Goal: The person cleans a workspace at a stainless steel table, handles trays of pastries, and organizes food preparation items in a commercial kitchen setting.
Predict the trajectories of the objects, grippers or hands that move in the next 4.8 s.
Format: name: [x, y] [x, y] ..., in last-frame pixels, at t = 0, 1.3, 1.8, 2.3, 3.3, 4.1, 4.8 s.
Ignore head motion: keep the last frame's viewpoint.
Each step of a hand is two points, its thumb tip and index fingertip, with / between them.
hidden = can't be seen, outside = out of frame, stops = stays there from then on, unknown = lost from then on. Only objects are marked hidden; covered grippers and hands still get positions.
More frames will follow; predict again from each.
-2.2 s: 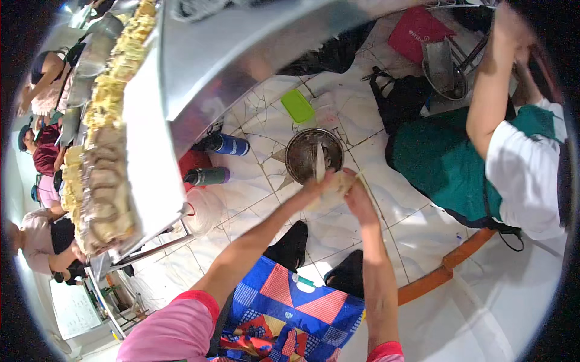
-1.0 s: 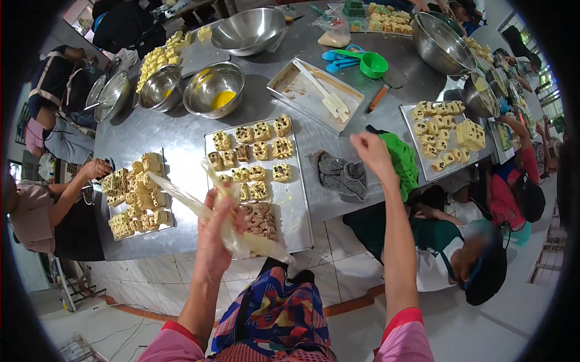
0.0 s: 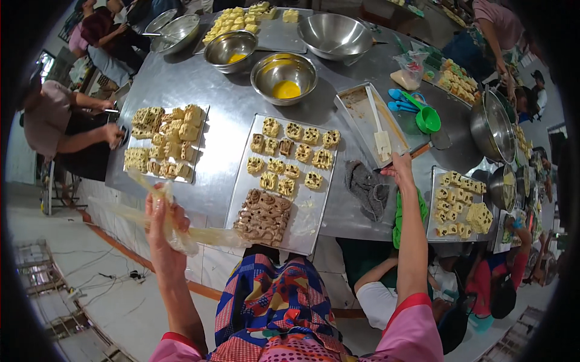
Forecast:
used clear plastic piping bags: [170, 224] [193, 247] [211, 237] [265, 259] [289, 176] [244, 113] [238, 113]
rectangular metal baking pan with spatula: [372, 125] [296, 245] [308, 218] stops
left hand: [159, 202]/[159, 185] [194, 259]/[195, 251] [212, 247]/[212, 238] [264, 242]/[263, 238] [288, 175]/[289, 169] [248, 121]/[253, 116] [257, 132]/[263, 127]
right hand: [391, 151]/[391, 148] [299, 264]/[307, 264] [304, 226]/[313, 232] [275, 256]/[262, 247] [308, 197]/[299, 183] [273, 137]/[273, 134] [273, 134]/[273, 133]

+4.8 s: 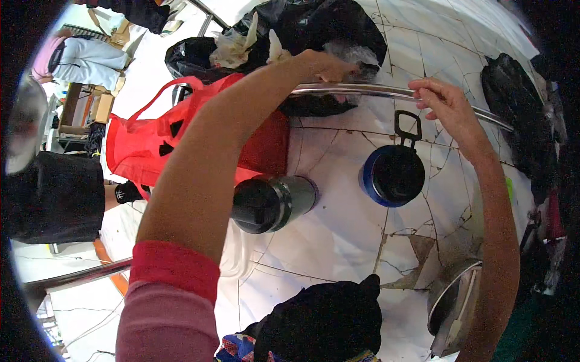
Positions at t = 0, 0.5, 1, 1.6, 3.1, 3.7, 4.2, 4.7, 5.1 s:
black plastic trash bag: [313, 41] [324, 46] [294, 53] [287, 32] [333, 45] [355, 60] [353, 53] [339, 52] [336, 50]
crumpled clear plastic bag: [352, 56] [352, 56] [347, 26] [300, 57] [339, 29] [330, 56] [362, 57] [347, 58] [322, 54]
left hand: [340, 94]/[348, 82] [326, 50]/[309, 49] [303, 62]/[287, 57] [308, 131]/[311, 114] [321, 70]/[325, 54] [297, 35]/[291, 39] [369, 75]/[376, 59] [314, 78]/[314, 67] [302, 3]/[301, 12]
right hand: [419, 89]/[411, 88] [412, 86]/[408, 81] [381, 56]/[389, 37] [351, 61]/[332, 43] [433, 13]/outside [452, 83]/[429, 70] [408, 20]/[397, 15] outside [425, 14]/outside

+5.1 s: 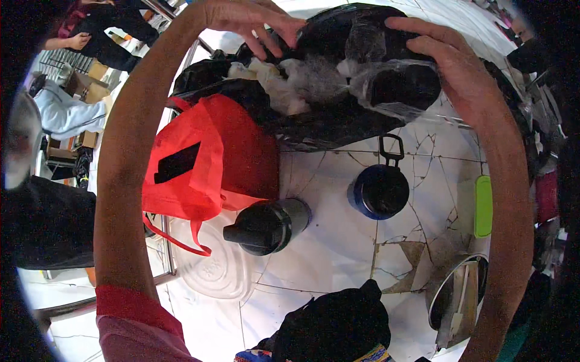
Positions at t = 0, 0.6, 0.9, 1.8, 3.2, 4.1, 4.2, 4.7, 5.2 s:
black plastic trash bag: [331, 86] [330, 72] [346, 78] [343, 70] [340, 81] [315, 75] [311, 76] [285, 83] [260, 59]
left hand: [294, 33]/[292, 40] outside outside [286, 47]/[294, 45] [321, 53]/[319, 44] [196, 84]/[194, 71] [185, 91]/[189, 79] [246, 69]/[254, 39] [161, 85]/[158, 73]
right hand: [410, 45]/[385, 26] [447, 60]/[430, 45] [454, 60]/[441, 44] [433, 50]/[427, 41] [456, 71]/[443, 68] [398, 32]/[389, 32] [394, 31]/[384, 31] [395, 126]/[361, 44] [492, 291]/[495, 270]

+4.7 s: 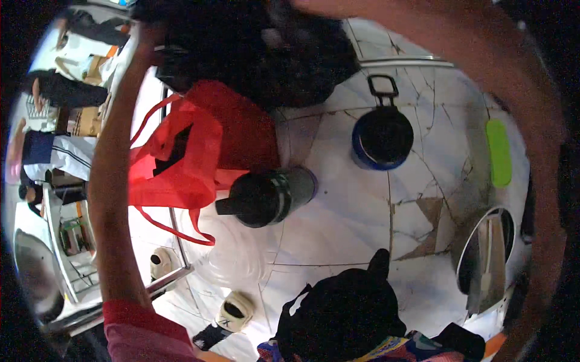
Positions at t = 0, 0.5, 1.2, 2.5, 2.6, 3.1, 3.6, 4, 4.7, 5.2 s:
black plastic trash bag: [258, 50] [239, 42] [235, 32] hidden hidden hidden hidden hidden hidden hidden
left hand: [217, 46]/[220, 18] [143, 85]/[139, 75] [213, 43]/[207, 37] unknown
right hand: [344, 19]/outside [522, 243]/[522, 218] [477, 344]/[479, 333] unknown

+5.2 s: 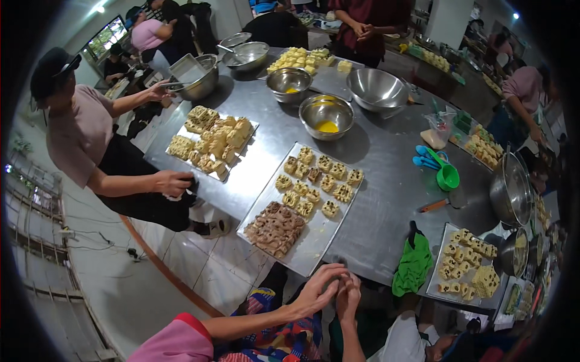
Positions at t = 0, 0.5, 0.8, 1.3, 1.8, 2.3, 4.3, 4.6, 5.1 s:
gray cleaning cloth: [341, 269] [348, 298] [372, 277] [387, 195] [387, 135] [398, 132] [405, 133] [386, 144] [385, 117]
large empty steel mixing bowl: [377, 90] [377, 90] [377, 90] [377, 90] [377, 90] [377, 90] [377, 90] [377, 90] [372, 60]
left hand: [338, 282]/[345, 269] [341, 297]/[342, 295] [367, 275]/[360, 272] [387, 218]/[395, 202] [396, 145]/[400, 136] [386, 152]/[391, 135] [302, 96]/[287, 90] [360, 99]/[353, 111] [357, 62]/[357, 69]
right hand: [344, 281]/[345, 271] [341, 308]/[350, 300] [369, 287]/[374, 285] [391, 221]/[398, 214] [399, 199]/[407, 189] [401, 162]/[410, 152] [399, 131]/[406, 125] [373, 149]/[375, 137] [373, 116]/[374, 108]

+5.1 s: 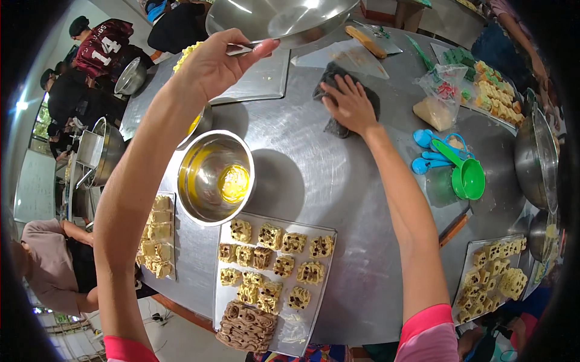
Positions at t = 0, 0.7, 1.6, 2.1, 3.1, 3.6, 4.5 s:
gray cleaning cloth: [346, 100] [387, 175] [401, 270] [404, 268] [399, 265] [391, 269] [368, 303]
large empty steel mixing bowl: [281, 16] [335, 78] [329, 75] [329, 75] [329, 75] hidden hidden
left hand: [250, 36]/[260, 47] [306, 109]/[307, 113] [462, 136]/[463, 129] [432, 168]/[429, 160] [428, 152]/[426, 146] [405, 205]/[388, 140] [220, 301]/[214, 284]
right hand: [326, 102]/[324, 86] [364, 168]/[376, 147] [373, 272]/[385, 251] [377, 271]/[387, 252] [374, 272]/[385, 253] [380, 253]/[386, 235] [379, 284]/[383, 269]

